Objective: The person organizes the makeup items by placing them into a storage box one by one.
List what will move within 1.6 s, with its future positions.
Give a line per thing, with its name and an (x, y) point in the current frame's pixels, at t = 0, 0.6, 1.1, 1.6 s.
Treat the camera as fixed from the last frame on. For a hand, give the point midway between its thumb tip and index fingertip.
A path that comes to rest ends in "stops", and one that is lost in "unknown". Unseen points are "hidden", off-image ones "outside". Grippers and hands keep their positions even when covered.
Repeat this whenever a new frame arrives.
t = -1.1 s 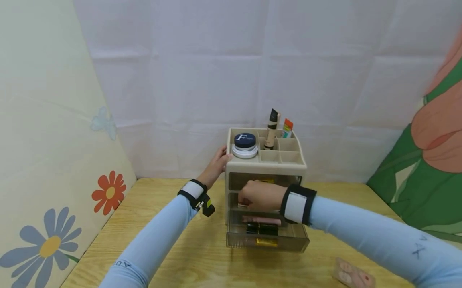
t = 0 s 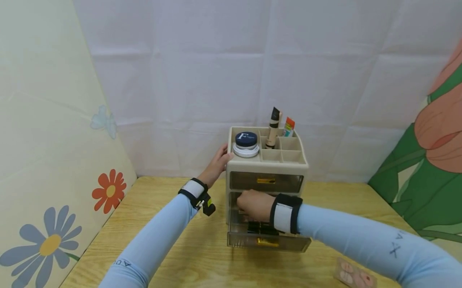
slim gold lipstick tube: (243, 213) (245, 213) (254, 214) (254, 214)
right hand: (255, 215) (255, 218) (260, 210) (271, 221)

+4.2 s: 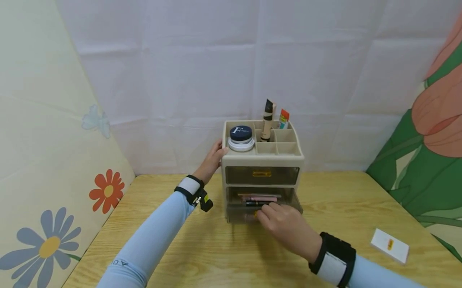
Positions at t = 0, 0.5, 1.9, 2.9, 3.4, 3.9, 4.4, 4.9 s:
translucent bottom drawer with gold handle: hidden (256, 212) (256, 212) (258, 211) (257, 212) (258, 216) (260, 224) (261, 231)

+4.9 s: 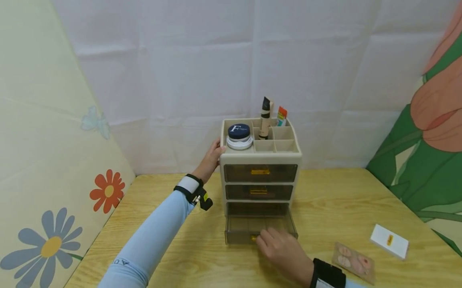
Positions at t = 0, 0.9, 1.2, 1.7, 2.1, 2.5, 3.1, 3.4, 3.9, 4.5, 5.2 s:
clear pink eyeshadow palette: (354, 262) (354, 262) (354, 262) (354, 262) (354, 262) (354, 262) (342, 256) (341, 255) (339, 255) (325, 244) (293, 222)
right hand: (273, 242) (273, 248) (276, 251) (283, 242) (309, 230) (339, 239) (348, 257) (349, 258) (349, 257) (340, 248) (315, 229)

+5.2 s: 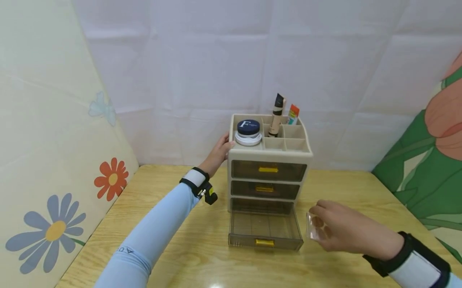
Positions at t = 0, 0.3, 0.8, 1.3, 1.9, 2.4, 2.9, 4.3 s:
clear pink eyeshadow palette: (318, 228) (298, 221) (267, 218) (247, 222) (242, 226) (240, 228) (240, 227) (247, 228)
right hand: (322, 231) (307, 226) (278, 222) (262, 224) (253, 230) (250, 229) (250, 228) (323, 208)

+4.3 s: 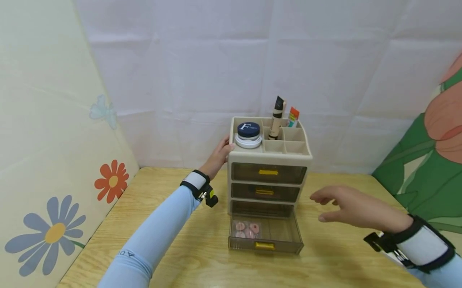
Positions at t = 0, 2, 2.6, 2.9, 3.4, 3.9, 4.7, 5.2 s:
white makeup case with gold label: hidden hidden (362, 232) (343, 224) (305, 220) (284, 220) (275, 225) (275, 230)

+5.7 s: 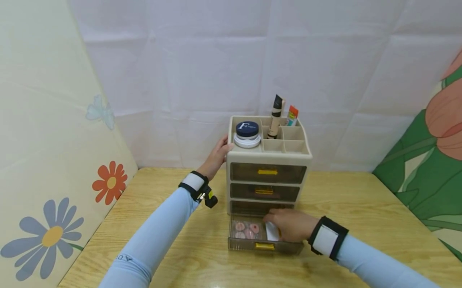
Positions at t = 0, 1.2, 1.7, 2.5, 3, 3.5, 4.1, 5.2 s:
translucent bottom drawer with gold handle: (264, 234) (264, 234) (265, 235) (265, 234) (265, 229) (263, 217) (261, 209) (261, 209)
right hand: (282, 234) (277, 239) (273, 251) (274, 248) (273, 239) (271, 224) (271, 212) (270, 210)

